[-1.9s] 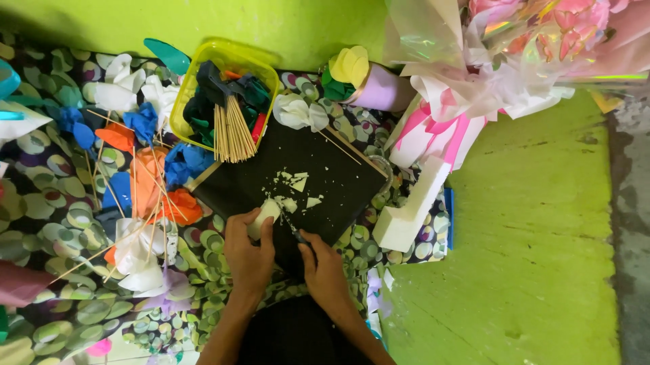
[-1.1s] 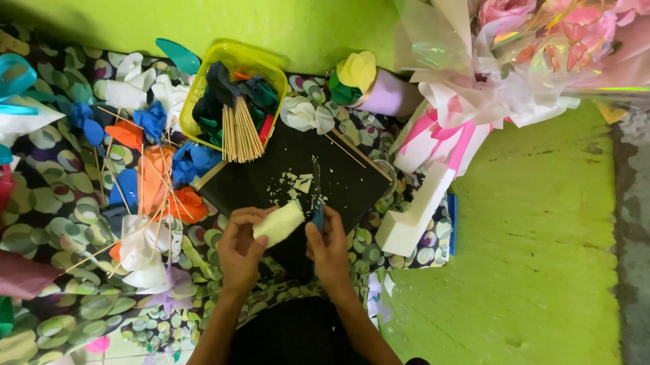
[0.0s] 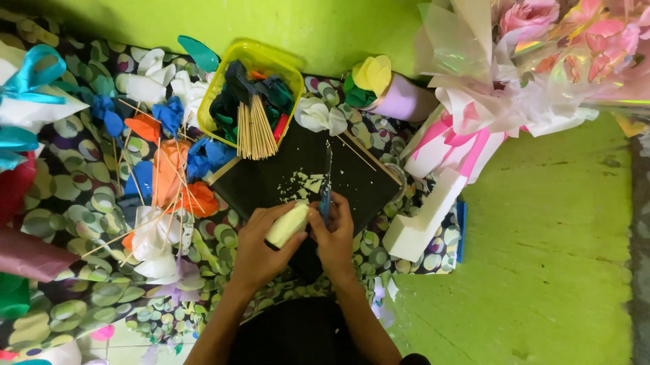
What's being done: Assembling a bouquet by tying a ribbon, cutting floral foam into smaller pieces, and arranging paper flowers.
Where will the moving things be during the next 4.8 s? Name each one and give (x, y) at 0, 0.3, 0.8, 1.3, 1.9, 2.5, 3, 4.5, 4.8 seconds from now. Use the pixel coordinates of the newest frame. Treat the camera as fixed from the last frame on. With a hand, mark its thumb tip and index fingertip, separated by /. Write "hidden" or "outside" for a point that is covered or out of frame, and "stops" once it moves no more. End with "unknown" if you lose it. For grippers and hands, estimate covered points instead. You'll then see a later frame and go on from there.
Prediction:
small white foam block: (287, 225) (281, 224) (277, 225) (278, 226) (270, 227) (277, 217) (283, 229) (313, 216) (302, 212)
blue utility knife: (326, 193) (325, 196) (303, 241) (301, 232) (308, 226) (301, 228) (336, 214) (344, 198) (333, 197)
left hand: (304, 230)/(293, 200) (295, 230)/(275, 208) (287, 231)/(271, 217) (287, 232)/(271, 218) (282, 233)/(268, 214) (286, 221)/(277, 204) (299, 233)/(271, 231) (279, 201)/(285, 179) (302, 210)/(299, 190)
right hand: (311, 209)/(324, 194) (322, 206)/(323, 198) (310, 251)/(301, 236) (304, 240)/(299, 225) (314, 240)/(308, 224) (307, 242)/(304, 221) (331, 230)/(337, 205) (323, 224)/(332, 192) (321, 214)/(322, 194)

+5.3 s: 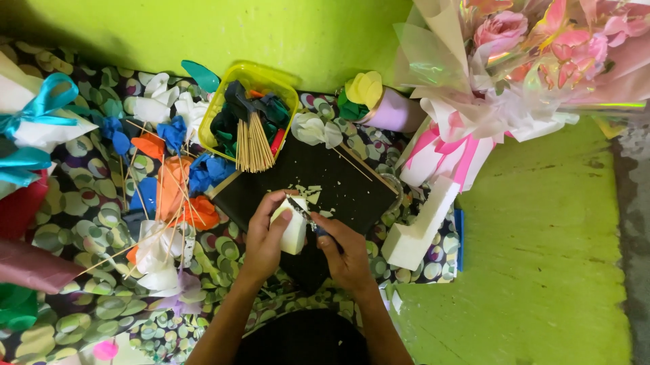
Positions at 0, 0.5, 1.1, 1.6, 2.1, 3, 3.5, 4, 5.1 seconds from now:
small white foam block: (291, 225) (288, 220) (286, 222) (295, 233) (291, 231) (282, 236) (292, 241) (272, 238) (284, 243)
blue utility knife: (318, 228) (312, 228) (310, 222) (327, 228) (318, 231) (323, 227) (320, 227) (331, 223) (313, 234)
left hand: (286, 208)/(294, 191) (274, 206)/(291, 189) (272, 206)/(289, 190) (287, 213)/(303, 204) (277, 216)/(297, 200) (271, 219)/(289, 207) (282, 221)/(298, 210) (260, 221)/(280, 209) (272, 226)/(292, 210)
right hand: (321, 234)/(312, 212) (324, 235)/(309, 215) (322, 231)/(304, 213) (331, 239)/(326, 218) (332, 236)/(309, 223) (341, 237)/(326, 224) (335, 233)/(317, 220) (344, 234)/(332, 220) (323, 236)/(307, 226)

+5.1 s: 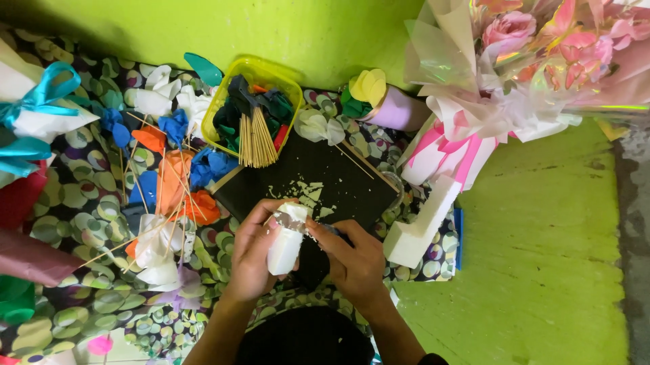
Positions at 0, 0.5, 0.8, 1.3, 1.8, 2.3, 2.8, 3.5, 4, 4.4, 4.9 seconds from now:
small white foam block: (287, 239) (275, 247) (284, 243) (289, 248) (275, 238) (285, 231) (293, 229) (300, 238) (293, 232) (297, 233) (295, 239)
blue utility knife: (317, 231) (333, 219) (314, 239) (313, 234) (329, 222) (319, 237) (322, 228) (335, 215) (325, 232) (326, 226) (346, 203)
left hand: (277, 222)/(296, 207) (264, 229)/(285, 215) (275, 228)/(293, 213) (280, 230)/(295, 217) (272, 231)/(280, 204) (275, 224)/(293, 197) (282, 220)/(300, 201) (289, 223)/(306, 208) (283, 221)/(301, 207) (288, 221)/(306, 207) (287, 229)/(305, 210)
right hand: (327, 233)/(311, 223) (346, 231)/(338, 216) (330, 243)/(312, 231) (325, 239)/(309, 226) (344, 233)/(335, 220) (333, 243)/(315, 231) (337, 231)/(318, 221) (346, 224)/(333, 209) (336, 238)/(323, 226) (335, 232)/(323, 221) (363, 217)/(352, 201)

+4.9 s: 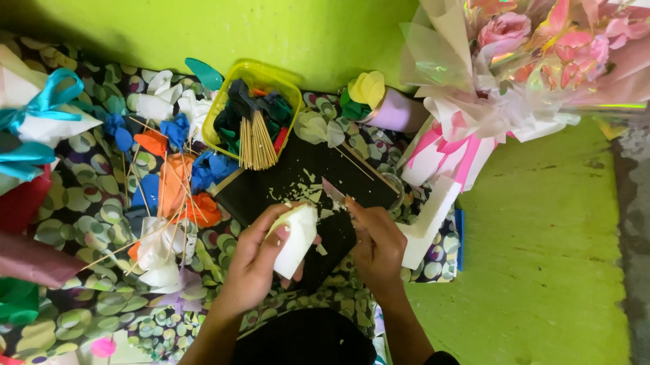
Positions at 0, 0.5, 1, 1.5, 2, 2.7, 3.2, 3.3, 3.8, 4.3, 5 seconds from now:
small white foam block: (295, 239) (290, 224) (283, 215) (274, 216) (295, 230) (286, 221) (289, 219) (297, 226) (287, 219) stops
blue utility knife: (345, 204) (330, 222) (311, 234) (315, 227) (321, 214) (315, 235) (310, 225) (313, 216) (309, 226) stops
left hand: (286, 230)/(304, 210) (284, 233)/(296, 197) (286, 227)/(291, 195) (282, 225)/(285, 197) (303, 236)/(307, 206) (292, 232)/(299, 203) (293, 225)/(298, 204) (309, 232)/(315, 205) (291, 227)/(301, 205) (298, 229)/(305, 209) (293, 227)/(300, 208)
right hand: (362, 217)/(351, 201) (349, 234)/(336, 219) (331, 244)/(315, 229) (334, 237)/(320, 222) (341, 226)/(327, 211) (338, 244)/(321, 229) (331, 231)/(314, 218) (333, 227)/(318, 211) (331, 237)/(315, 222) stops

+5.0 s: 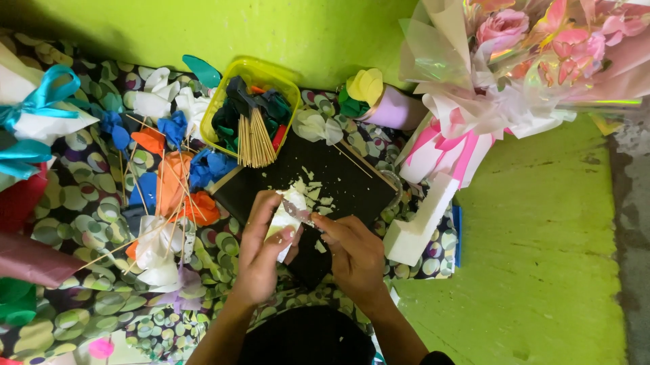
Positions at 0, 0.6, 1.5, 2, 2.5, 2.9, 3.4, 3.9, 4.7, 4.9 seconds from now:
small white foam block: (286, 221) (272, 230) (284, 222) (278, 219) (288, 230) (285, 223) (287, 225) (288, 218) (293, 225) (301, 237)
blue utility knife: (312, 221) (329, 201) (312, 233) (313, 223) (329, 204) (335, 206) (316, 222) (303, 230) (310, 224) (330, 206)
left hand: (292, 225)/(299, 206) (273, 240)/(288, 206) (305, 238)/(290, 196) (307, 232)/(286, 195) (316, 242)/(296, 204) (287, 221)/(282, 195) (274, 228)/(292, 194) (275, 219)/(294, 201) (281, 226)/(300, 201) (290, 235)/(312, 213)
right hand: (331, 231)/(318, 217) (339, 216)/(333, 200) (340, 244)/(320, 228) (339, 233)/(320, 219) (343, 222)/(336, 203) (346, 222)/(339, 204) (331, 235)/(321, 218) (321, 241)/(309, 224) (324, 234)/(316, 219) (345, 220)/(337, 205)

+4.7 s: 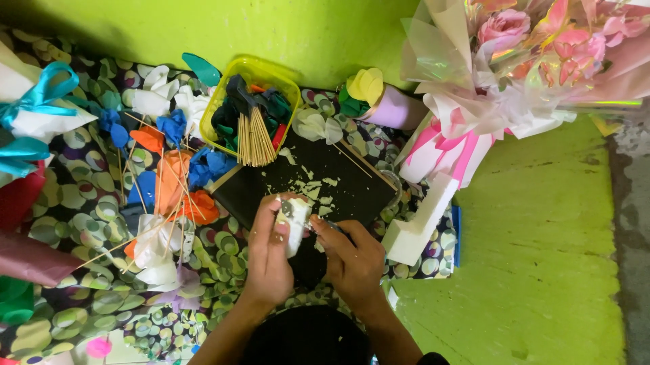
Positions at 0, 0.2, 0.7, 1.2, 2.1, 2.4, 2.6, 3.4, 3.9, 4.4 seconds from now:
small white foam block: (294, 224) (302, 236) (291, 223) (306, 235) (291, 219) (275, 202) (260, 198) (283, 213) (291, 223) (299, 221)
blue utility knife: (311, 223) (331, 205) (317, 231) (328, 211) (344, 199) (348, 201) (359, 205) (369, 206) stops
left hand: (282, 225)/(301, 201) (291, 234)/(313, 212) (296, 231)/(297, 201) (317, 241)/(309, 211) (315, 234)/(278, 194) (293, 216)/(276, 185) (273, 215)/(245, 178) (276, 227)/(288, 204) (295, 236)/(293, 215) (300, 232)/(292, 208)
right hand: (325, 233)/(316, 218) (345, 220)/(338, 205) (334, 243)/(323, 228) (343, 227)/(334, 209) (352, 210)/(346, 191) (346, 206)/(346, 186) (348, 206)/(358, 197) (292, 227)/(301, 193) (301, 229)/(301, 210) (329, 217)/(325, 206)

